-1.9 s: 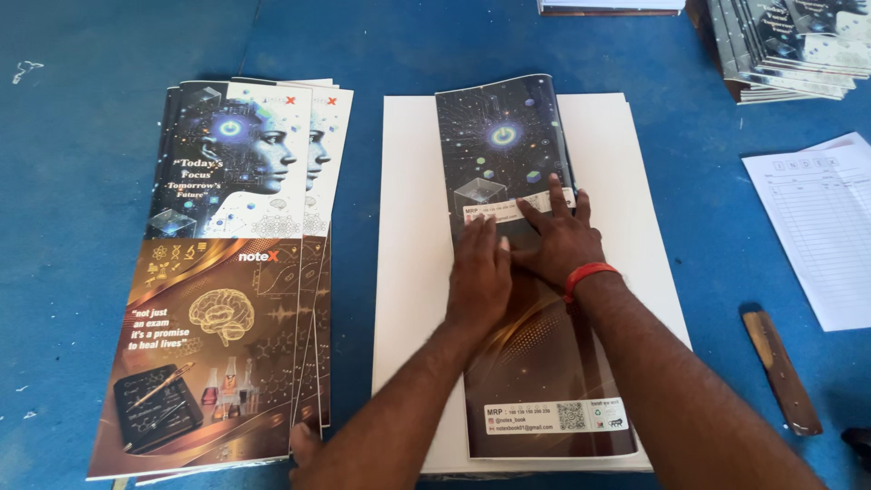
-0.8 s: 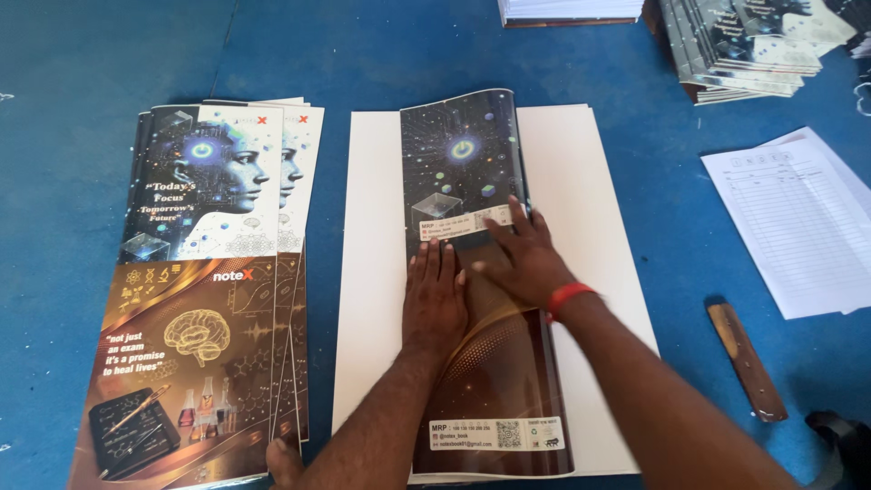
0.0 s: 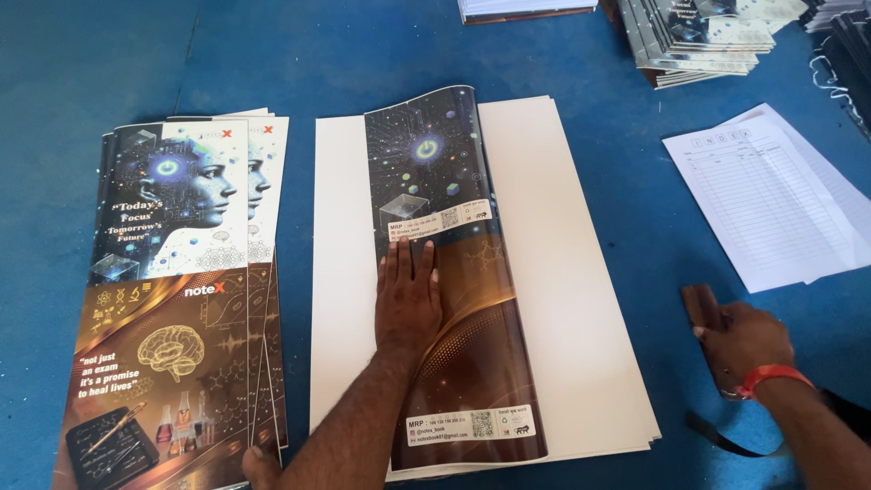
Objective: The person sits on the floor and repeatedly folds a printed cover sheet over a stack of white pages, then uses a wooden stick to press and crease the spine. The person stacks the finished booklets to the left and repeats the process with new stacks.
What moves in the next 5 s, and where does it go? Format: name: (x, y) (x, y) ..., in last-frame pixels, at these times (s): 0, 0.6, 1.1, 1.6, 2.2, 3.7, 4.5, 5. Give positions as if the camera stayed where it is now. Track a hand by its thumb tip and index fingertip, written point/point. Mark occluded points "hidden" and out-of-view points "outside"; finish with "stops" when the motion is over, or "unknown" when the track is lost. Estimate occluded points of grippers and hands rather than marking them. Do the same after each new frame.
flat wooden stick: (713, 340) (534, 230) (505, 234) (522, 234) (541, 268) (566, 361) (571, 428) (572, 454)
right hand: (699, 330)/(724, 317) (531, 236)/(509, 224) (494, 246)/(483, 231) (525, 245)/(501, 233) (540, 276)/(515, 264) (569, 370)/(537, 361) (574, 435)/(533, 417) (572, 472)/(534, 463)

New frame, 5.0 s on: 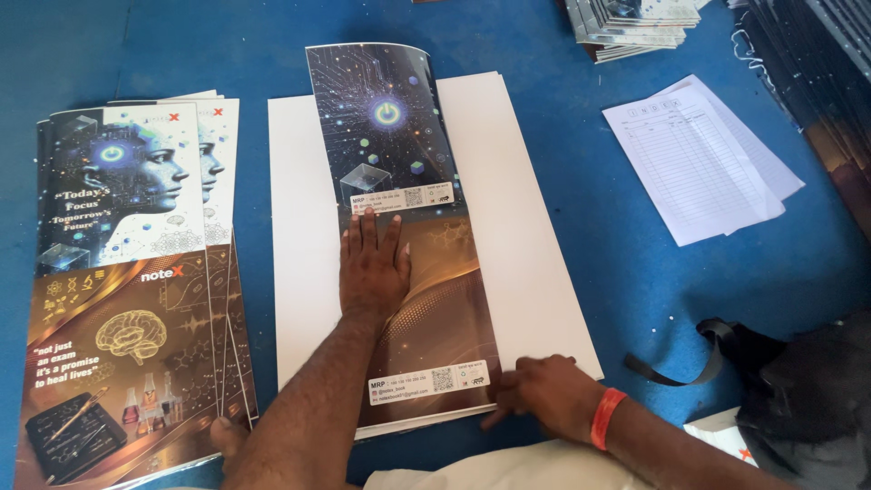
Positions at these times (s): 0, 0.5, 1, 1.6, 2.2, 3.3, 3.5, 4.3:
printed notebook cover sheet: (412, 231) (401, 243) (397, 244) (399, 243) (400, 243) (397, 238) (395, 237) (399, 246)
flat wooden stick: (531, 387) (488, 293) (484, 224) (473, 179) (462, 141) (466, 102) (479, 115) (628, 255)
left hand: (406, 248)/(395, 216) (395, 264)/(389, 229) stops
right hand: (534, 408)/(500, 404) (478, 288)/(481, 284) (477, 222)/(479, 219) (466, 179)/(468, 177) (459, 140)/(463, 140) (464, 100)/(481, 112) (473, 108)/(493, 124) (623, 247)/(642, 248)

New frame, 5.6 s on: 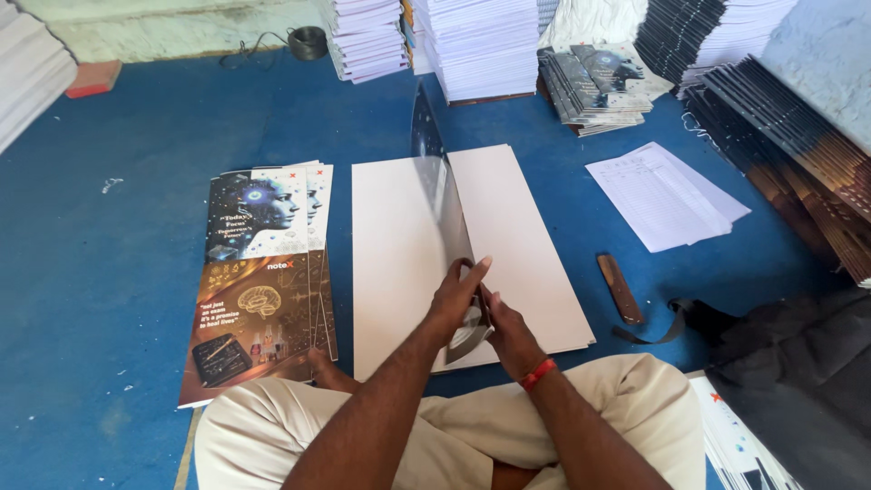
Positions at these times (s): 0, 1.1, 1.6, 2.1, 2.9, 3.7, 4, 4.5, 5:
printed notebook cover sheet: (446, 218) (428, 248) (435, 240) (443, 237) (436, 237) (281, 207) (370, 202) (411, 223) (431, 244)
left hand: (479, 263)/(473, 266) (393, 322)/(391, 327) (403, 336)/(399, 336) (399, 336)/(402, 344) (392, 332)/(396, 339) (373, 325)/(393, 330) (386, 340)/(398, 338) (393, 303)/(408, 308) (408, 340)/(400, 341)
right hand: (496, 294)/(471, 283) (484, 331)/(484, 333) (490, 318)/(489, 323) (489, 326)/(488, 333) (487, 323)/(491, 310) (353, 269)/(355, 243) (423, 257)/(421, 234) (435, 321)/(425, 297) (497, 318)/(504, 305)

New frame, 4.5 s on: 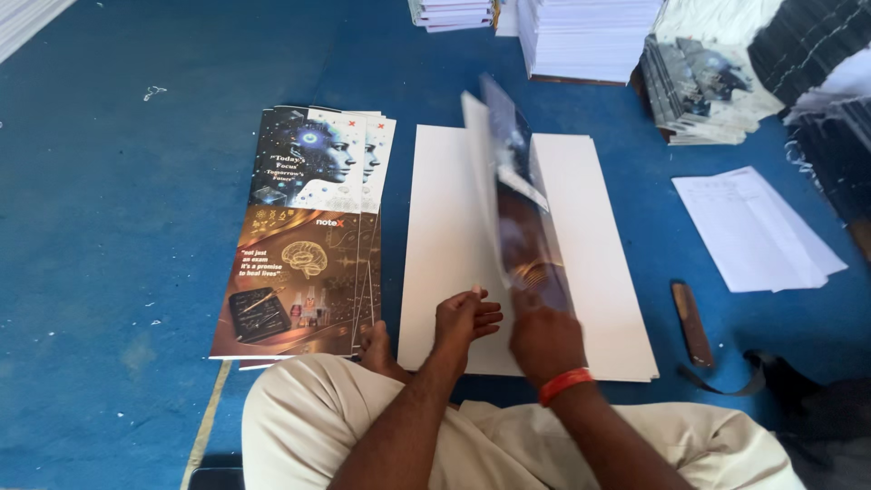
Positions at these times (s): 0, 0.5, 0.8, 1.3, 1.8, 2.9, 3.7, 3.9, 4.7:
printed notebook cover sheet: (520, 207) (517, 229) (522, 227) (524, 228) (522, 222) (518, 222) (518, 220) (518, 223) (517, 228)
flat wooden stick: (691, 324) (691, 324) (691, 324) (691, 324) (691, 324) (582, 268) (582, 340) (584, 355) (635, 317)
left hand: (477, 287)/(487, 294) (476, 325)/(467, 325) (473, 318)/(466, 318) (471, 312)/(463, 310) (462, 297)/(453, 290) (493, 314)/(525, 278) (505, 298)/(521, 282) (506, 300)/(521, 282) (492, 321)/(516, 290)
right hand: (527, 318)/(518, 289) (574, 321)/(581, 309) (582, 325)/(587, 317) (578, 322)/(579, 317) (653, 313)/(659, 295) (600, 272)/(579, 258) (604, 343)/(578, 335) (604, 354)/(578, 350) (646, 327)/(639, 311)

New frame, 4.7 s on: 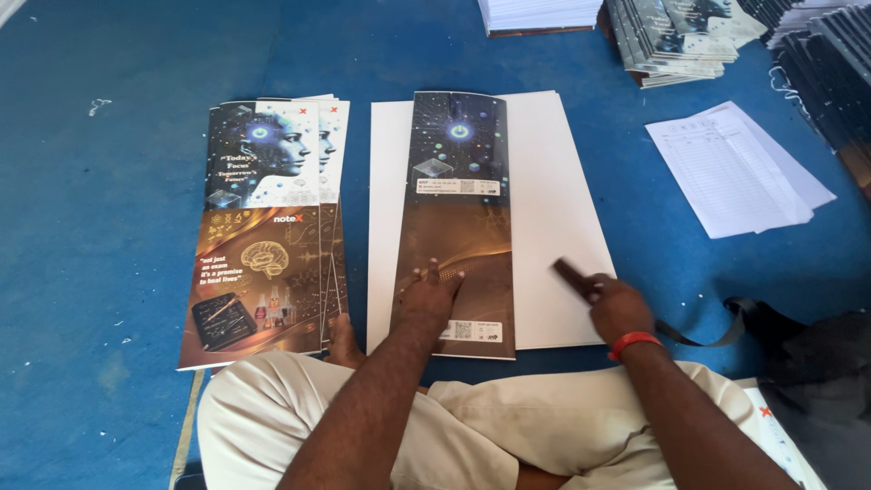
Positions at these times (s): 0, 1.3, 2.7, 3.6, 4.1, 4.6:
printed notebook cover sheet: (457, 210) (493, 212) (461, 214) (474, 214) (297, 199) (271, 224)
flat wooden stick: (588, 287) (648, 289) stops
left hand: (440, 308)/(463, 274) (490, 304)/(479, 281) (439, 316)/(433, 313) (406, 277)/(405, 247) (217, 253)/(220, 229) (207, 302)/(207, 306)
right hand: (597, 298)/(590, 281) (535, 286)/(536, 263) (531, 308)/(527, 317) (558, 303)/(555, 299) (527, 320)/(525, 301) (539, 342)/(538, 323)

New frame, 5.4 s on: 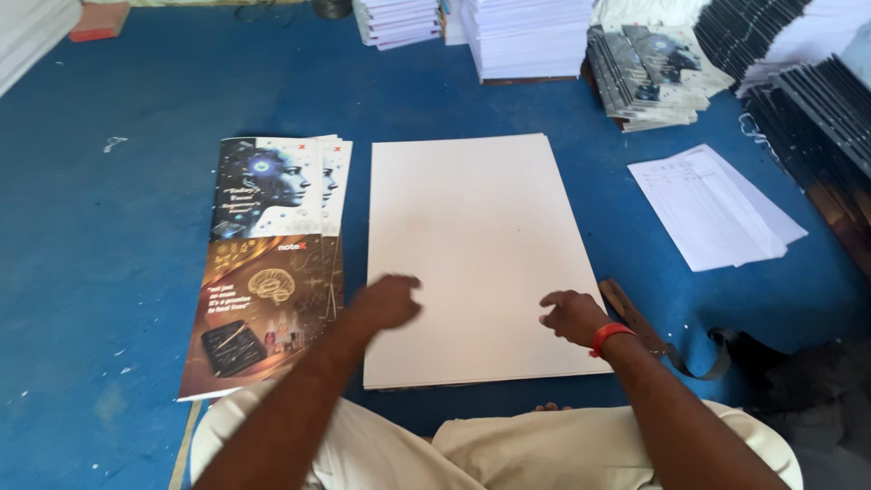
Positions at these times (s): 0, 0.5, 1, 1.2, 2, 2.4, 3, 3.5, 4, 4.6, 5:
printed notebook cover sheet: (476, 249) (476, 249) (476, 249) (476, 249) (476, 249) (497, 246) (500, 242) (468, 225) (470, 227) (472, 239) (473, 241)
left hand: (417, 308)/(416, 285) (443, 352)/(442, 335) (435, 342)/(440, 339) (445, 335)/(443, 329) (410, 295)/(394, 273) (435, 299)/(416, 266) (438, 315)/(431, 262) (435, 221)/(432, 202) (442, 230)/(437, 214) (424, 227)/(418, 219) (416, 232)/(411, 228)
right hand: (545, 317)/(545, 306) (507, 280)/(518, 243) (488, 252)/(513, 219) (505, 262)/(527, 236) (579, 273)/(601, 269) (607, 240)/(622, 234) (487, 243)/(492, 199) (413, 288)/(413, 244) (458, 214)/(458, 197) (444, 225)/(456, 179) (444, 228)/(456, 184)

